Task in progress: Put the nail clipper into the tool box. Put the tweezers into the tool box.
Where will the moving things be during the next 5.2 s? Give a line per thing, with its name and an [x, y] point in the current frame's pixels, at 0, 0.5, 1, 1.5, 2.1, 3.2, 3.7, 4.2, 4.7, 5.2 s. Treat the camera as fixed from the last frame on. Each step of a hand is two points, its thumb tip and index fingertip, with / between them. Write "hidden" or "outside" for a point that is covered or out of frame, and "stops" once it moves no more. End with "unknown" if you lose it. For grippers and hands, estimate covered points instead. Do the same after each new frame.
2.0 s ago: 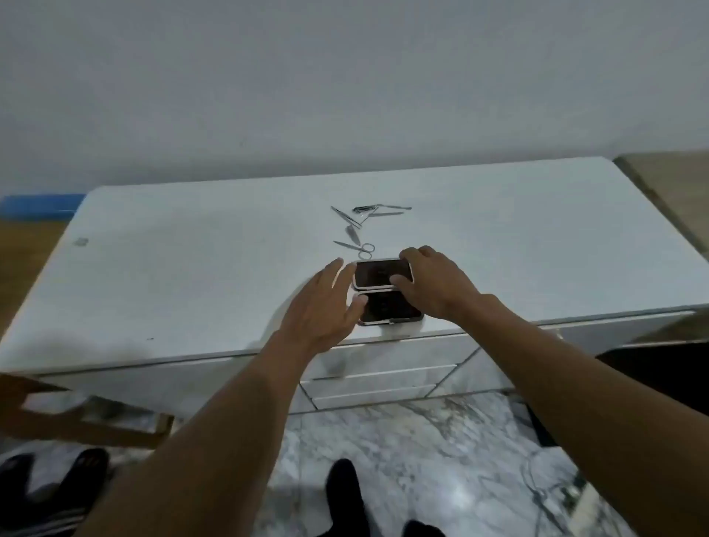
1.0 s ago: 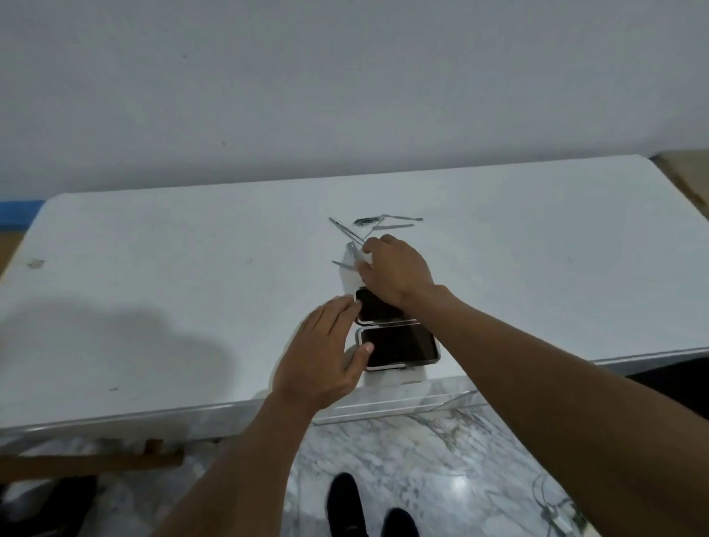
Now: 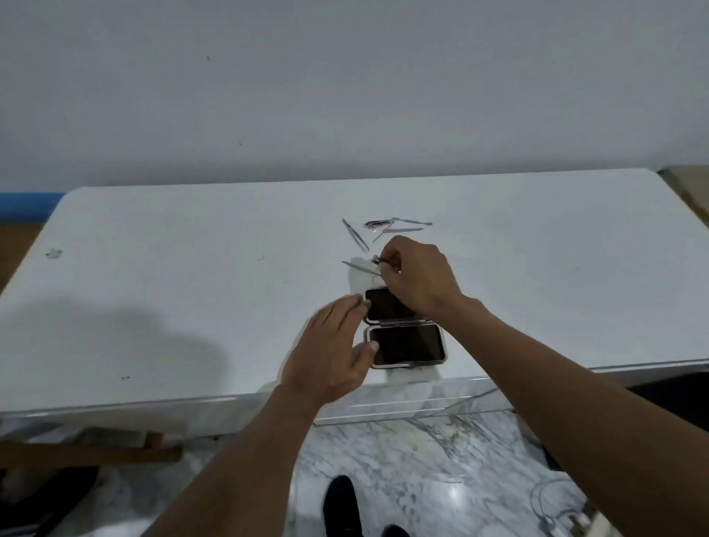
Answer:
large silver nail clipper: [380, 261] [443, 310] [432, 342] [428, 345] [409, 349] [400, 352] stops
small slanted nail clipper: [378, 223] [378, 223] [378, 223] [378, 223] [378, 223] [378, 223] [378, 223] [371, 219] [423, 326] [420, 332]
right hand: [385, 262]/[386, 262] [441, 309]/[433, 295] [423, 346]/[432, 339] [435, 344]/[430, 336] [421, 348]/[416, 343] [411, 312]/[410, 314] [390, 222]/[380, 217] [380, 219]/[374, 215] [423, 327]/[429, 322] [435, 331]/[425, 324]

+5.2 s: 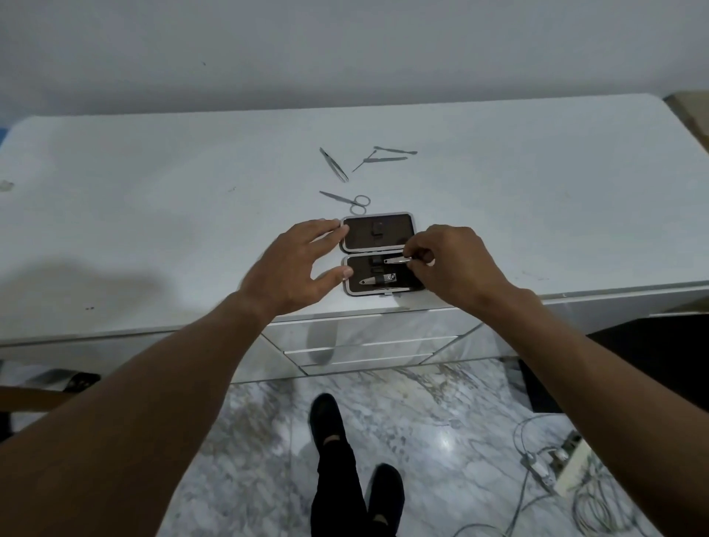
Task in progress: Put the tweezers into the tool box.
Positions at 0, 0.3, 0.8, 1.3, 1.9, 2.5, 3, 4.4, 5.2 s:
small slanted nail clipper: [400, 260] [397, 257] [377, 260] stops
small silver scissors: [348, 200] [348, 200] [348, 200] [348, 200] [348, 200] [347, 194] [353, 181] [394, 269] [389, 270]
right hand: [415, 256]/[405, 250] [407, 256]/[399, 246] [394, 256]/[385, 250] [388, 260]/[384, 254] [370, 195]/[371, 200] [367, 198]/[369, 185] [372, 188]/[378, 193] [416, 264]/[416, 263] [408, 270]/[408, 271]

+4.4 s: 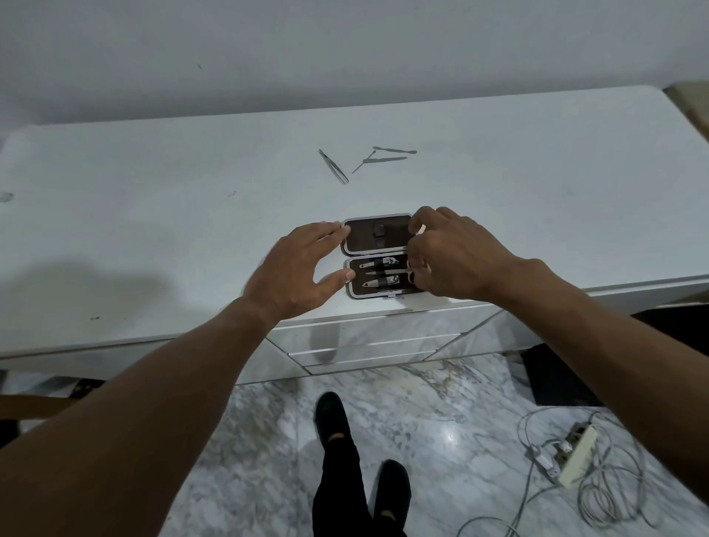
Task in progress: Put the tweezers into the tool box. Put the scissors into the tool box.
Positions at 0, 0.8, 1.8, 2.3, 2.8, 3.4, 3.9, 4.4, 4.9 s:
silver tweezers: [333, 166] [333, 166] [333, 166] [333, 166] [333, 166] [350, 169] [401, 212] [406, 235] [400, 232]
right hand: [418, 266]/[419, 264] [410, 272]/[411, 273] [405, 271]/[407, 273] [391, 212]/[391, 216] [345, 173]/[349, 176] [358, 177]/[360, 173] [411, 210]/[403, 212] [433, 228]/[423, 233] [433, 223]/[419, 226]

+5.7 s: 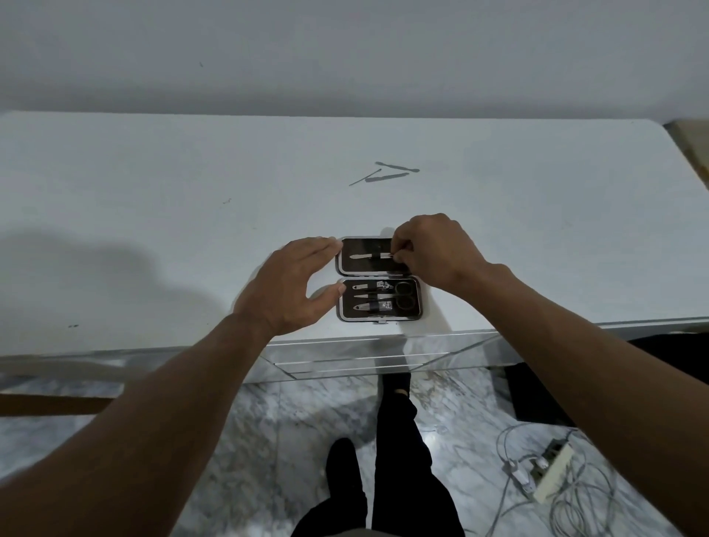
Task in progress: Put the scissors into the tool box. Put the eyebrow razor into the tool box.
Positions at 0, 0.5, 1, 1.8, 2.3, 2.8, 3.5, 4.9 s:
flat metal eyebrow razor: [388, 177] [388, 177] [388, 177] [391, 199] [396, 217] [396, 207] [392, 208] [404, 263]
right hand: [401, 254]/[394, 255] [397, 254]/[389, 257] [401, 200]/[401, 202] [407, 204]/[400, 190] [420, 201]/[407, 192] [417, 200]/[406, 200] [407, 215]/[407, 213] [432, 255]/[421, 262]

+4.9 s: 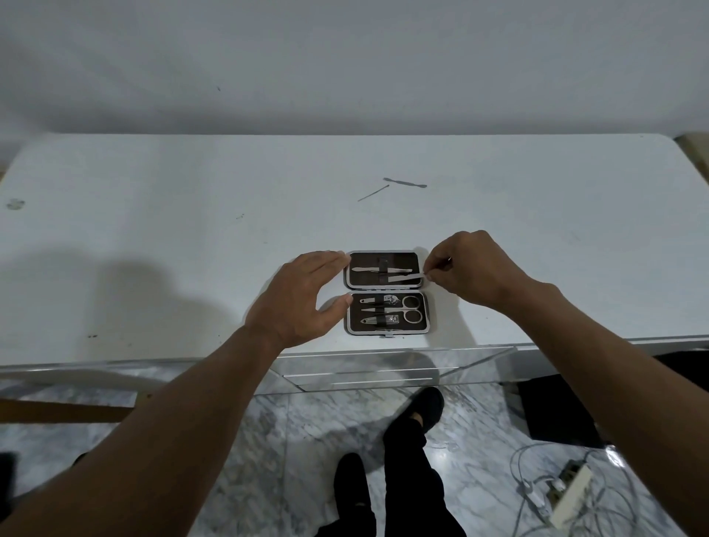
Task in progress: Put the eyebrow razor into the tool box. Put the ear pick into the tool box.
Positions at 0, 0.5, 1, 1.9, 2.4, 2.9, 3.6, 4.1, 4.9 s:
flat metal eyebrow razor: [411, 277] [400, 277] [395, 277] [378, 278] stops
double-ended metal cuticle pusher: [405, 183] [405, 183] [405, 183] [405, 183] [405, 183] [392, 180] [411, 203] [412, 241] [411, 263]
right hand: [438, 270]/[428, 276] [423, 271]/[412, 276] [422, 267]/[408, 273] [403, 272]/[390, 273] [420, 214]/[419, 212] [421, 186]/[410, 191] [417, 215]/[427, 222] [422, 243]/[417, 246] [438, 254]/[410, 255]

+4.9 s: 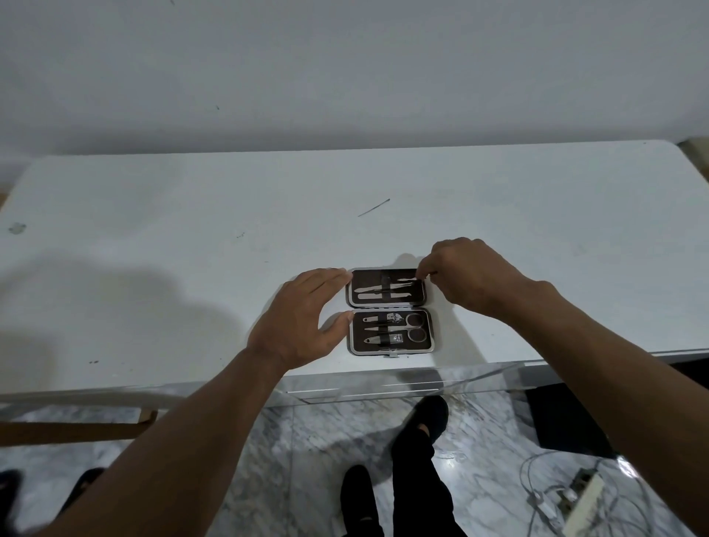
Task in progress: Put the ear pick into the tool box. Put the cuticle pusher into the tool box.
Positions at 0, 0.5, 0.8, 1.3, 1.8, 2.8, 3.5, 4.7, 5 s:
double-ended metal cuticle pusher: [414, 279] [404, 276] [393, 277] [385, 276] stops
thin metal ear pick: [374, 207] [374, 207] [374, 207] [374, 207] [374, 207] [379, 221] [393, 238] [396, 281] [384, 281]
right hand: [442, 270]/[413, 271] [428, 268]/[407, 271] [416, 271]/[398, 274] [410, 270]/[400, 275] [405, 246]/[402, 247] [411, 210]/[402, 217] [412, 237]/[410, 241] [421, 266]/[416, 274] [413, 269]/[409, 276]

